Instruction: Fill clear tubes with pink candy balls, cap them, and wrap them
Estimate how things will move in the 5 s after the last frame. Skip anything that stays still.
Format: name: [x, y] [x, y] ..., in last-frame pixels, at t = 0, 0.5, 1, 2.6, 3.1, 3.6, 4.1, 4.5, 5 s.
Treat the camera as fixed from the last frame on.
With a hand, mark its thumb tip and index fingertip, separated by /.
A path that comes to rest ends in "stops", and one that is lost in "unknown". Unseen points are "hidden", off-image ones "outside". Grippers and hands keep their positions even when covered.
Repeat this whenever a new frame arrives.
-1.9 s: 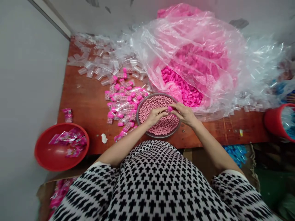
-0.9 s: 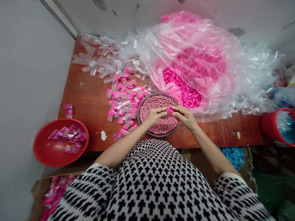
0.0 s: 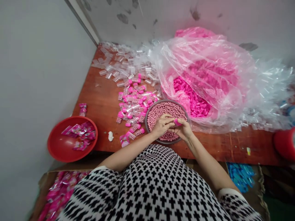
pink plastic cap: hidden hidden hidden [197, 108] [182, 112] [173, 121] [174, 114] [180, 111] [173, 116]
left hand: [173, 123]/[177, 120] [143, 100]/[144, 100] [150, 80]/[147, 82] [173, 118]/[173, 116] [172, 119]/[174, 116] [173, 121]/[176, 118] [173, 120]/[175, 118] [171, 118]/[173, 115] [173, 121]/[175, 120]
right hand: [177, 120]/[174, 121] [170, 115]/[166, 116] [169, 114]/[167, 115] [192, 109]/[192, 105] [183, 117]/[180, 112] [177, 122]/[173, 117] [177, 119]/[174, 114] [181, 116]/[179, 113] [175, 121]/[174, 120]

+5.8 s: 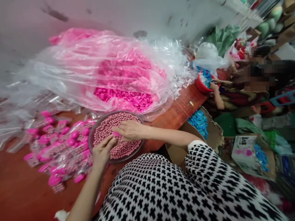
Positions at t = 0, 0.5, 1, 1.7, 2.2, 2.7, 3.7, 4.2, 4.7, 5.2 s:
clear plastic tube: [113, 139] [117, 140] [123, 139] [119, 133] [119, 133] [119, 133] [116, 130] [88, 137] hidden hidden
pink plastic cap: [116, 134] [118, 135] [120, 132] [115, 134] [115, 134] [115, 134] [95, 138] [81, 141] hidden hidden
clear plastic tube: hidden hidden hidden hidden [64, 116] [78, 124] [111, 142] [107, 154] [108, 148] [114, 143]
left hand: [117, 138]/[114, 135] [122, 141]/[120, 138] [112, 143]/[112, 137] unknown
right hand: [119, 141]/[113, 131] [119, 146]/[120, 135] [127, 144]/[124, 128] [129, 134]/[125, 133] [138, 108]/[138, 107] [145, 103]/[147, 102] [118, 134]/[117, 134] [97, 129]/[91, 124] [126, 132]/[127, 133] [116, 134]/[113, 132]

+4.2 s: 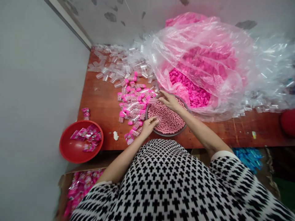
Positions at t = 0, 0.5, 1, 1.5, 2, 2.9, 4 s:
clear plastic tube: [156, 120] [159, 116] [164, 116] [166, 114] [170, 113] [171, 118] [166, 114]
pink plastic cap: hidden hidden hidden hidden hidden [177, 117] [174, 125]
left hand: [159, 121]/[159, 117] [161, 118]/[161, 113] [166, 119]/[166, 113] [167, 116]/[166, 112] [171, 112]/[170, 110] [173, 116]/[174, 113] [168, 116]/[167, 109]
right hand: [161, 99]/[159, 93] [172, 114]/[171, 116] [171, 111]/[169, 107] [197, 104]/[195, 103] [201, 102]/[202, 102] [181, 116]/[182, 121] [172, 123]/[175, 121]

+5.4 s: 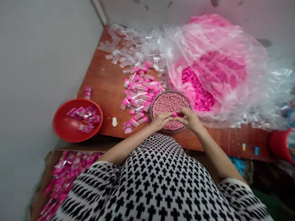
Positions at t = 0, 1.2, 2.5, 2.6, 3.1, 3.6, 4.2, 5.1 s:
clear plastic tube: [171, 116] [173, 111] [169, 105] [159, 97] hidden hidden hidden hidden
pink plastic cap: [175, 114] [179, 112] [174, 103] [164, 97] hidden hidden hidden hidden
clear plastic tube: hidden hidden hidden hidden hidden [157, 73] [165, 84] [183, 107]
pink plastic cap: hidden hidden hidden hidden hidden hidden [207, 109] [187, 108]
left hand: [175, 118]/[178, 117] [175, 112]/[176, 110] [171, 103]/[174, 102] [161, 96]/[163, 95] [159, 73]/[157, 73] [158, 74]/[156, 73] [169, 109]/[169, 111] [186, 109]/[183, 106]
right hand: [174, 119]/[176, 116] [184, 115]/[182, 112] [179, 102]/[170, 105] [174, 102]/[168, 104] [174, 107]/[172, 109] [199, 106]/[198, 105] [206, 108]/[206, 108] [187, 112]/[184, 107]

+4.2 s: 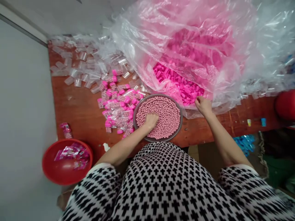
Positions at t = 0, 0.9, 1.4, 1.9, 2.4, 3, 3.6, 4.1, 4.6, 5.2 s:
clear plastic tube: [139, 91] [164, 119] [164, 124] [166, 127] [163, 129] [156, 125] [157, 133] [118, 87] hidden hidden
pink plastic cap: [197, 100] [171, 116] [170, 119] [172, 124] [168, 128] [167, 124] [162, 131] [124, 86] hidden hidden
left hand: [155, 117]/[156, 117] [167, 122]/[165, 116] [166, 128]/[166, 121] [166, 131]/[168, 124] [166, 132]/[169, 126] [161, 127]/[162, 118] [162, 133]/[166, 129] [123, 96]/[127, 92] unknown
right hand: [196, 100]/[196, 99] [170, 121]/[167, 115] [171, 125]/[169, 117] [173, 130]/[173, 121] [169, 133]/[168, 128] [177, 136]/[174, 123] [162, 132]/[161, 131] [157, 119]/[156, 117] [190, 94]/[190, 94] [190, 94]/[191, 94]

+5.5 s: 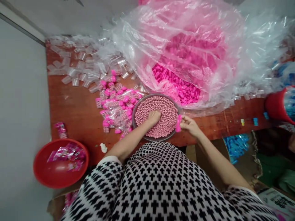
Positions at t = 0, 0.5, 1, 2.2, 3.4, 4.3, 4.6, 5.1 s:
clear plastic tube: [149, 117] [157, 115] [155, 119] [161, 124] [157, 126] [121, 94] hidden hidden
pink plastic cap: [178, 123] [175, 153] [179, 169] [166, 123] [166, 125] hidden hidden hidden
left hand: [158, 114]/[159, 115] [157, 116]/[158, 113] [155, 120]/[157, 116] [161, 128]/[163, 122] [160, 127]/[162, 121] [127, 101]/[128, 100] [137, 86]/[135, 86] [137, 88]/[136, 82]
right hand: [179, 125]/[177, 120] [176, 158]/[171, 155] [183, 172]/[175, 167] [167, 128]/[163, 121] [175, 128]/[170, 122] [155, 116]/[151, 116] [166, 109]/[164, 109] [188, 96]/[188, 94]

